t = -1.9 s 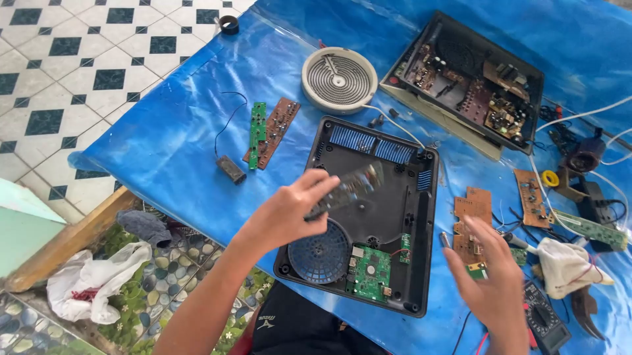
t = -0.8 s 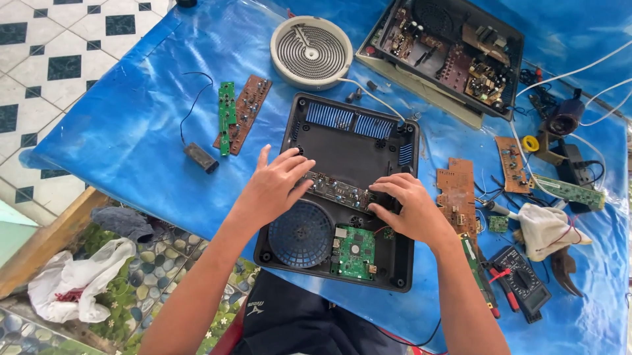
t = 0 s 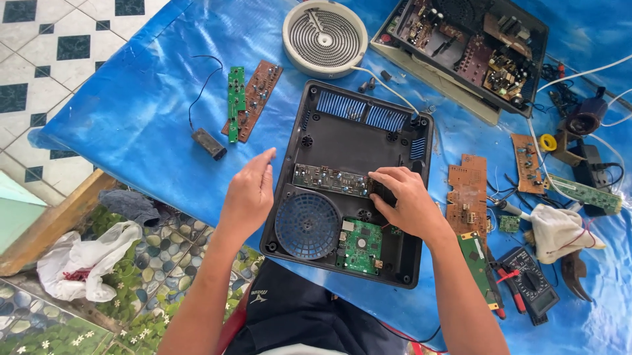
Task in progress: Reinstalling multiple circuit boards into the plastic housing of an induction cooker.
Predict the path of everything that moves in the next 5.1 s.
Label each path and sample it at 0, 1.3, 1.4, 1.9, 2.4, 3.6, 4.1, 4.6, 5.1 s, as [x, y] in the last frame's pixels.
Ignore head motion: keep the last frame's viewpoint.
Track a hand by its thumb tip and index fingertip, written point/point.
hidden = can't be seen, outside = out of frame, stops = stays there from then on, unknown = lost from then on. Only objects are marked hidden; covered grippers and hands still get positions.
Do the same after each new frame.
long brown circuit board: [253, 101] [253, 101] [253, 101] [251, 92] [248, 96] [362, 107] [359, 164] [354, 166] [350, 164]
narrow notched bright green circuit board: [236, 103] [236, 103] [236, 103] [232, 86] [229, 90] [221, 101] stops
left hand: [268, 166]/[275, 148] [256, 103]/[245, 95] [256, 103]/[247, 97] [260, 104]/[253, 105] [261, 103]/[248, 109] [369, 101]/[351, 122] [286, 106]/[280, 133] [284, 156]/[284, 172] [284, 161]/[285, 161]
right hand: [375, 195]/[370, 175] [373, 205]/[368, 182] [375, 206]/[370, 184] [379, 208]/[373, 188] [380, 207]/[374, 189] [338, 178]/[354, 122] [417, 161]/[401, 146] [412, 162]/[397, 152] [401, 164]/[386, 156]

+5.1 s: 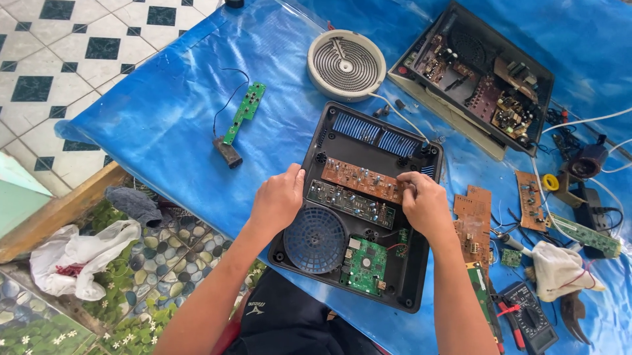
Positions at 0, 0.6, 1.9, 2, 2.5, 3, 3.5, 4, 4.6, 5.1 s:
right hand: [411, 188]/[396, 179] [394, 190]/[391, 179] [385, 203]/[382, 185] [392, 201]/[390, 180] [399, 208]/[402, 183] [402, 208]/[406, 187] [393, 206]/[396, 185] stops

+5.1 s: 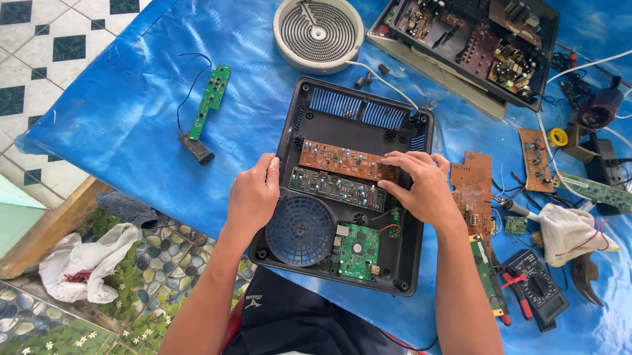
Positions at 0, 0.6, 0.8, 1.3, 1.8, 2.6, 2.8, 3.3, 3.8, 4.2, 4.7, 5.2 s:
right hand: [381, 183]/[382, 162] [380, 183]/[383, 162] [380, 182]/[381, 161] [381, 181]/[381, 159] [391, 181]/[394, 151] [390, 185]/[391, 162] [390, 185]/[392, 161] [391, 186]/[393, 165] [393, 187]/[398, 170] stops

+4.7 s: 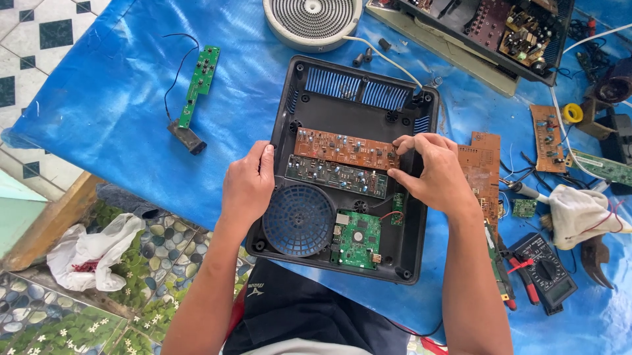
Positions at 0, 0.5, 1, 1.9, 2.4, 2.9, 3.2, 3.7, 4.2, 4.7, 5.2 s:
right hand: [393, 172]/[398, 156] [391, 173]/[398, 158] [392, 173]/[400, 159] [394, 172]/[400, 158] [393, 173]/[399, 159] [394, 184]/[396, 170] [372, 193]/[374, 178] [370, 191]/[368, 176] [376, 182]/[375, 165] [386, 166]/[386, 149] [384, 168]/[385, 152]

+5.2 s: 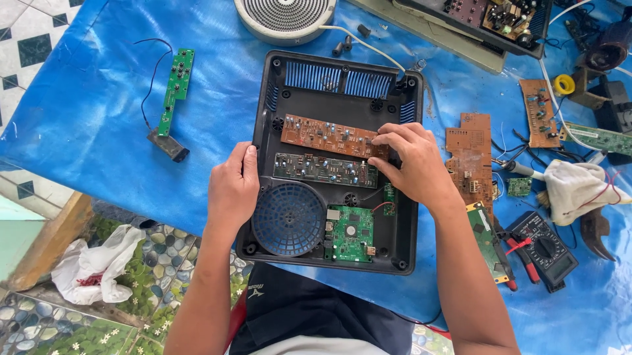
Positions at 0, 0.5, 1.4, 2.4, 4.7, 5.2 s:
green circuit board with gold ends: [600, 139] [600, 139] [600, 139] [600, 139] [608, 143] outside
left hand: [251, 150]/[259, 153] [251, 149]/[259, 153] [250, 151]/[264, 154] [244, 146]/[246, 150] unknown
right hand: [373, 159]/[372, 142] [370, 159]/[370, 144] [466, 137]/[480, 109] [608, 188]/[606, 180] [620, 167]/outside outside

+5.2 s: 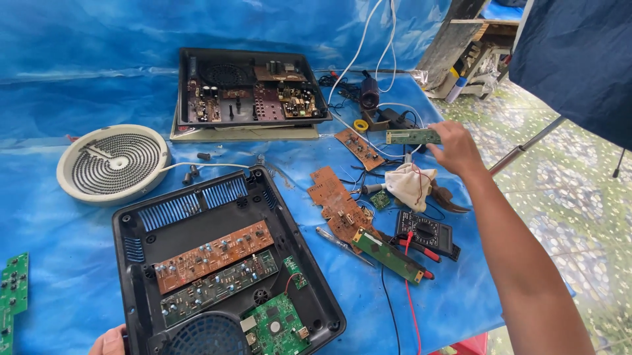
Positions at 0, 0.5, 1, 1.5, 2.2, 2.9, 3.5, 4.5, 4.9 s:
green circuit board with gold ends: [414, 137] [378, 138] [220, 204] [186, 234] stops
green circuit board with gold ends: [388, 256] [388, 256] [388, 256] [388, 256] [388, 256] [388, 256] [388, 256] [387, 254] [395, 234]
right hand: [429, 144]/[428, 127] [394, 159]/[396, 133] [248, 212]/[236, 187] [206, 236]/[198, 216] [206, 235]/[198, 218] [210, 233]/[201, 217] [297, 210]/[284, 195] [398, 281]/[399, 253] [418, 250]/[411, 242]

